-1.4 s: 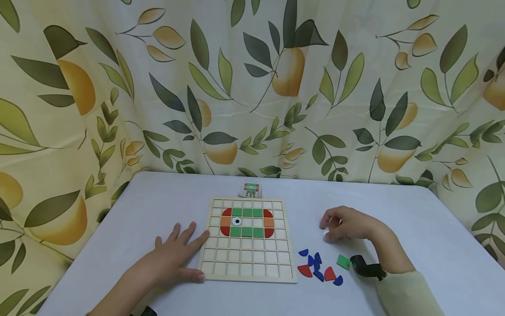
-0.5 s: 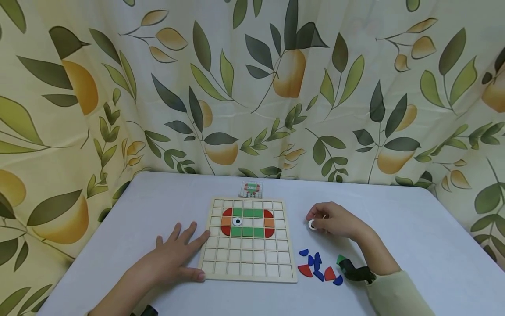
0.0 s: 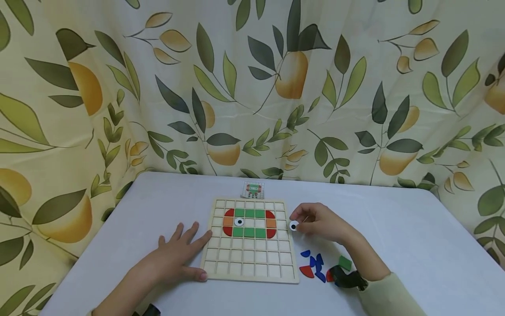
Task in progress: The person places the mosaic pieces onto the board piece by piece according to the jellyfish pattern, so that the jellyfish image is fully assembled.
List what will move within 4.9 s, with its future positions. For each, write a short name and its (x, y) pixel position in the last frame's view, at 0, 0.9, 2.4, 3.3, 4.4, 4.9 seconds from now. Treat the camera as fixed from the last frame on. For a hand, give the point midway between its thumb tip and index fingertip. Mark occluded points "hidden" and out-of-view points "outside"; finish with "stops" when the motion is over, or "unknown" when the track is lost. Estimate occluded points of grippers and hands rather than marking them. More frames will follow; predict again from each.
white eye piece: (294, 226) (263, 223) (259, 222) stops
green square piece: (345, 262) (345, 262) (345, 262) (344, 261) (291, 231) (250, 230)
right hand: (301, 223) (273, 220) (311, 252) (346, 253) (298, 230) (261, 228)

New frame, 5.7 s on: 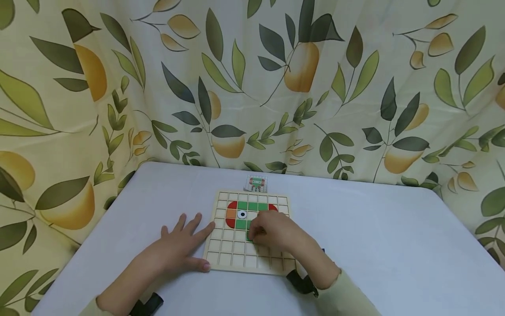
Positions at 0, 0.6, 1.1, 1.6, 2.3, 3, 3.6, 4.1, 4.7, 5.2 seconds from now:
red quarter-circle piece: (310, 266) (310, 266) (307, 264) (301, 250) (272, 219) (265, 232) (263, 236) stops
right hand: (262, 238) (299, 225) (316, 263) (307, 250) (280, 219) (269, 230) (272, 235) (273, 239) (287, 219) (325, 240)

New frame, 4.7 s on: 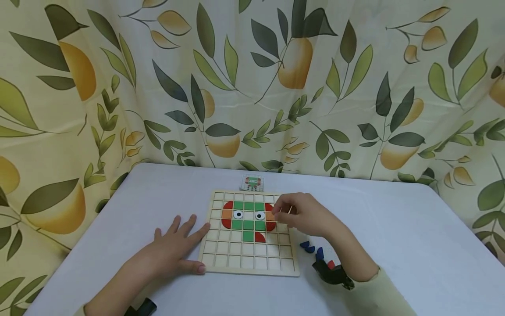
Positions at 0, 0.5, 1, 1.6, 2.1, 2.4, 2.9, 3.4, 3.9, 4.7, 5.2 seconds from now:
red quarter-circle piece: (331, 265) (331, 265) (328, 265) (315, 235) (275, 202) (252, 198) (237, 225) (235, 236) stops
blue semicircle piece: hidden (339, 274) (329, 265) (319, 254) hidden hidden hidden hidden hidden hidden (320, 254)
right hand: (284, 217) (322, 239) (333, 266) (320, 237) (282, 201) (261, 199) (245, 222) (243, 234) (244, 236) (252, 222) (300, 226)

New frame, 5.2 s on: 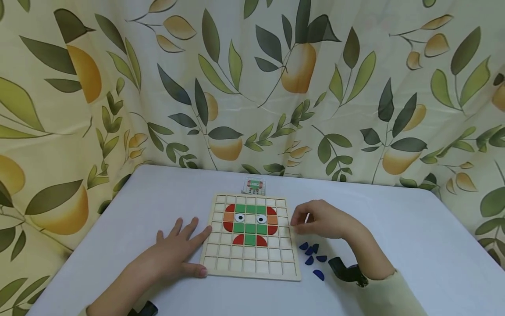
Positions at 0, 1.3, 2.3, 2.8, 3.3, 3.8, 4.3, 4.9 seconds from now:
blue semicircle piece: (304, 246) (294, 232) (262, 255) (260, 250) (261, 250) stops
right hand: (301, 230) (301, 235) (272, 254) (273, 249) (269, 252) (273, 251) (300, 233) (314, 243)

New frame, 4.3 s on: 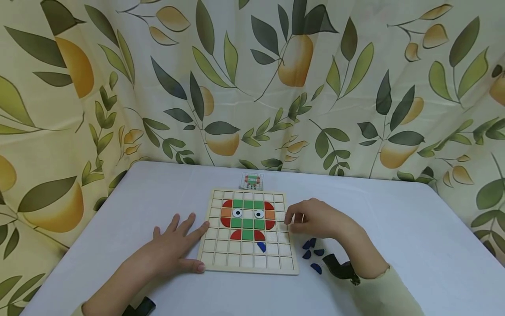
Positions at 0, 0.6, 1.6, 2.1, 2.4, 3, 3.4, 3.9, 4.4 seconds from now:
blue semicircle piece: (306, 246) (303, 242) (291, 227) (272, 247) (264, 260) stops
right hand: (298, 228) (312, 238) (300, 226) (279, 243) (267, 255) (269, 261) (272, 256) (306, 236) (317, 235)

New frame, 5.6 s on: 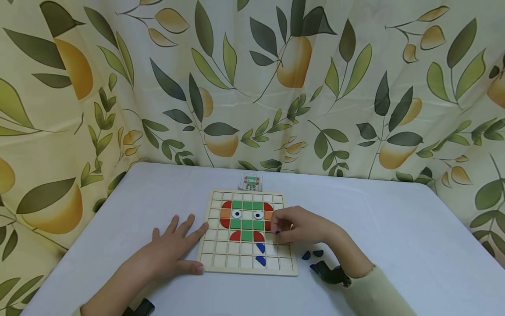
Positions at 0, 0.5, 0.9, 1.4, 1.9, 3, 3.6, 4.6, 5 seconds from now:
blue semicircle piece: (278, 233) (253, 247) (250, 250) (249, 249) (244, 248) stops
blue semicircle piece: (306, 255) hidden hidden hidden hidden (306, 257) (296, 234) (269, 234) (251, 248)
right hand: (283, 235) (261, 243) (258, 247) (262, 249) (258, 252) (310, 246) (304, 235) (277, 232) (261, 247)

